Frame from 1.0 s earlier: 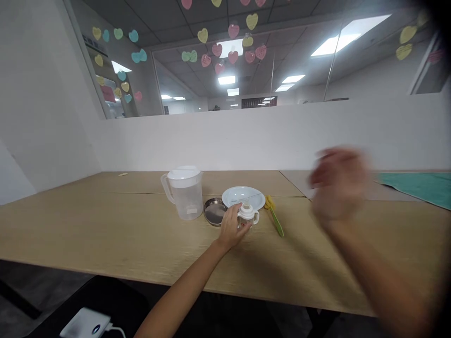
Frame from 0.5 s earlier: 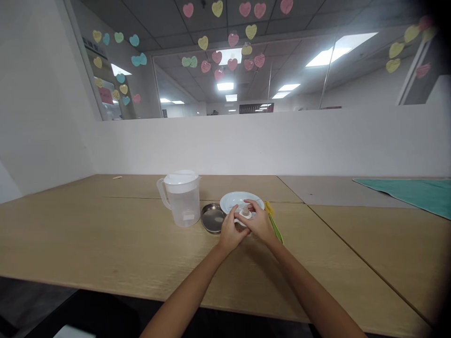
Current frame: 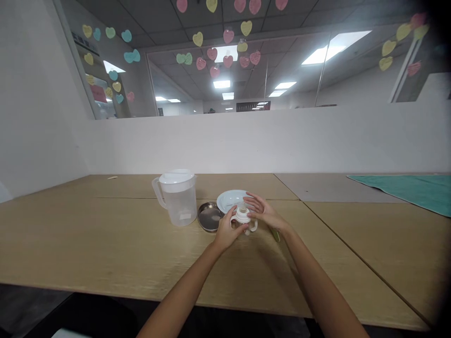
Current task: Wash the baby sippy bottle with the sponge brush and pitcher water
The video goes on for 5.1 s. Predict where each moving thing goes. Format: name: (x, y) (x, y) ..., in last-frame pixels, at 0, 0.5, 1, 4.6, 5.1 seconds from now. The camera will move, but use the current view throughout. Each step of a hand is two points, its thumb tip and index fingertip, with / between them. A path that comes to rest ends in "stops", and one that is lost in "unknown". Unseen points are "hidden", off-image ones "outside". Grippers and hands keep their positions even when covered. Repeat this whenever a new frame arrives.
white screw collar ring: (242, 213) (242, 211) (266, 187) (250, 208) (255, 203)
clear silicone nipple: (242, 209) (242, 208) (268, 188) hidden hidden
right hand: (250, 214)/(248, 193) (242, 216)/(238, 207) (266, 191)/(265, 186) (248, 208)/(248, 211) (249, 205)/(252, 197)

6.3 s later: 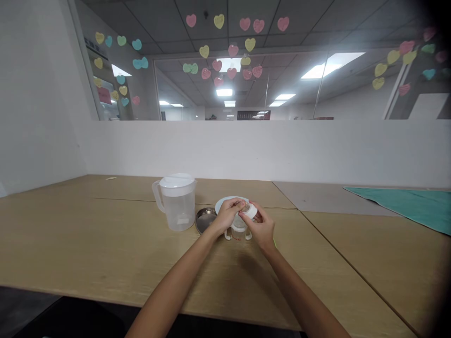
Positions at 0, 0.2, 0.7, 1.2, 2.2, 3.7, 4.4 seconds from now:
translucent lidded pitcher: (178, 202) (178, 202) (178, 202) (178, 202) (182, 199) (204, 199) (185, 193)
clear silicone nipple: (245, 207) (228, 191) (226, 212) hidden hidden hidden hidden
left hand: (247, 202)/(249, 206) (230, 190)/(232, 195) (228, 213)/(227, 210) (197, 209)/(193, 202) (192, 207)/(164, 198) (204, 219)/(184, 197) (194, 210)/(165, 197)
right hand: (242, 215)/(248, 202) (246, 212)/(251, 202) (250, 211)/(256, 207) (247, 212)/(252, 212) stops

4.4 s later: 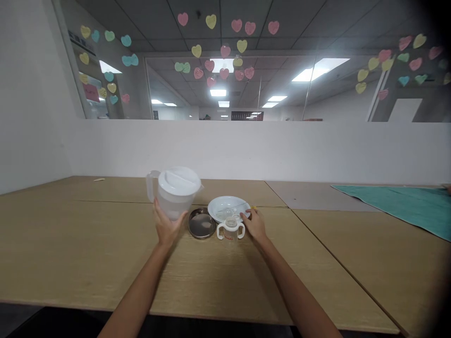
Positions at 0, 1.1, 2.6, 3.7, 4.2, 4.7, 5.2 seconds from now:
white screw collar ring: (246, 215) (245, 214) (236, 214) hidden hidden hidden hidden
translucent lidded pitcher: (176, 194) (167, 203) stops
yellow sponge brush with green handle: (255, 209) hidden (257, 216) (244, 196) (248, 198) (244, 206) (245, 205)
clear silicone nipple: hidden hidden hidden (227, 192) (234, 182) (218, 182) (203, 207)
left hand: (186, 211)/(155, 199) (178, 209)/(150, 206) (228, 219)/(229, 217) (232, 191)/(232, 193) (234, 187)/(233, 187) (218, 186)/(216, 186) (202, 211)/(202, 210)
right hand: (243, 213)/(246, 212) (245, 213)/(248, 209) (257, 223)/(257, 223) (251, 208)/(247, 199) (255, 206)/(252, 206) (256, 208)/(256, 216) (257, 208)/(256, 215)

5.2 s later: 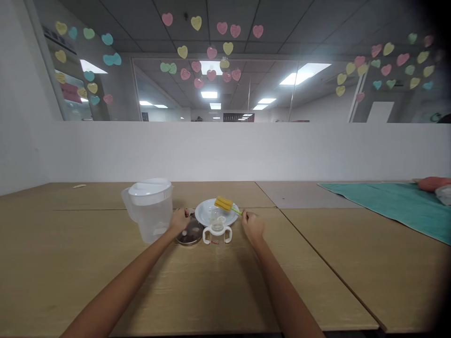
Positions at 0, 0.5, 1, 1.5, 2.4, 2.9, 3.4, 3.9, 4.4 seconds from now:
yellow sponge brush with green handle: (233, 208) (236, 205) (239, 202) (227, 209) (223, 202) (228, 204) (229, 203) (230, 209) (232, 210)
clear plastic bottle cap: hidden hidden hidden (202, 201) (187, 203) (188, 217) (184, 220) stops
left hand: (189, 217)/(188, 216) (216, 208)/(215, 201) (214, 206)/(218, 196) (200, 202)/(201, 192) (188, 212)/(184, 202) (183, 223)/(190, 213) (205, 216)/(213, 213) (210, 218)/(211, 214) (189, 226)/(193, 224)
right hand: (244, 211)/(244, 218) (248, 210)/(246, 218) (247, 209)/(246, 215) (242, 216)/(237, 216) (239, 212)/(234, 205) (241, 213)/(237, 207) (244, 212)/(240, 208) (243, 214)/(239, 212) (244, 217)/(243, 219)

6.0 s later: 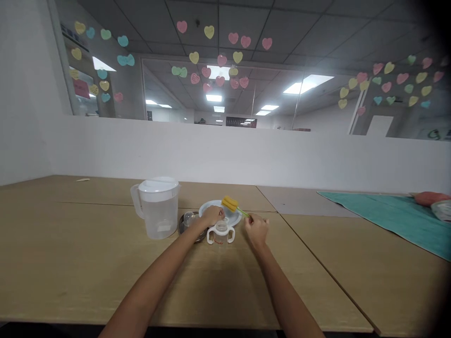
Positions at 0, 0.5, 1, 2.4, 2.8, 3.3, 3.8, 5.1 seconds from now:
white screw collar ring: hidden (221, 208) (195, 219) (200, 230) stops
left hand: (222, 215)/(223, 216) (221, 212)/(222, 211) (194, 221)/(194, 222) (199, 230)/(202, 224) (198, 227)/(203, 224) (221, 234)/(215, 215) (222, 236)/(213, 215) (223, 238)/(221, 226)

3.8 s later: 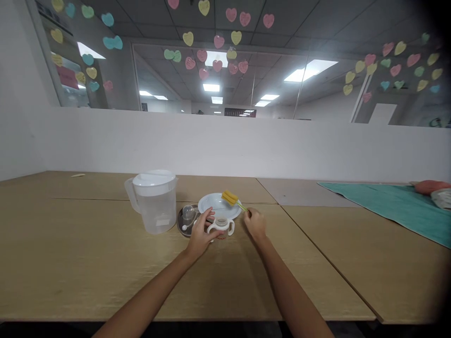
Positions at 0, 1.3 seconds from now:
left hand: (222, 230)/(212, 209) (223, 232)/(221, 220)

